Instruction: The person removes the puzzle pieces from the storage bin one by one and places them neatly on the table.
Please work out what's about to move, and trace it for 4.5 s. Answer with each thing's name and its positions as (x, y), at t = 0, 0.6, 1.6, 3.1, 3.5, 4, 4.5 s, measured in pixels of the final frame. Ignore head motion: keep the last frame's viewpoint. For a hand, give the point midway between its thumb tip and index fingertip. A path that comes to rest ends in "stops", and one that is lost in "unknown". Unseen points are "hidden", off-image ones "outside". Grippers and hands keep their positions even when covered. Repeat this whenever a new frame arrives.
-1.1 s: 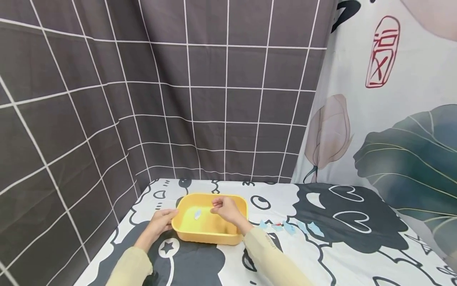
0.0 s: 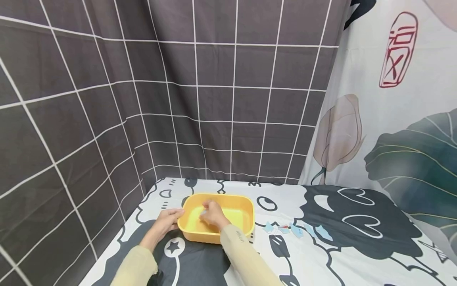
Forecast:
small pale blue puzzle piece: hidden (203, 215) hidden (201, 221) (201, 219) (212, 205) (237, 194)
right hand: (203, 213) (203, 218) (201, 217) (204, 223) (203, 219) (214, 206) (238, 194)

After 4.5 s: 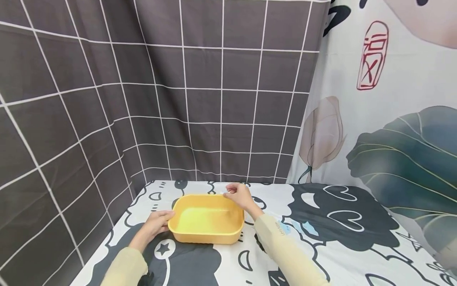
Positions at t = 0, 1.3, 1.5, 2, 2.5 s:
small pale blue puzzle piece: (227, 193) (302, 206) (311, 214) (319, 226) (320, 227)
right hand: (227, 193) (309, 208) (318, 216) (326, 227) (327, 227)

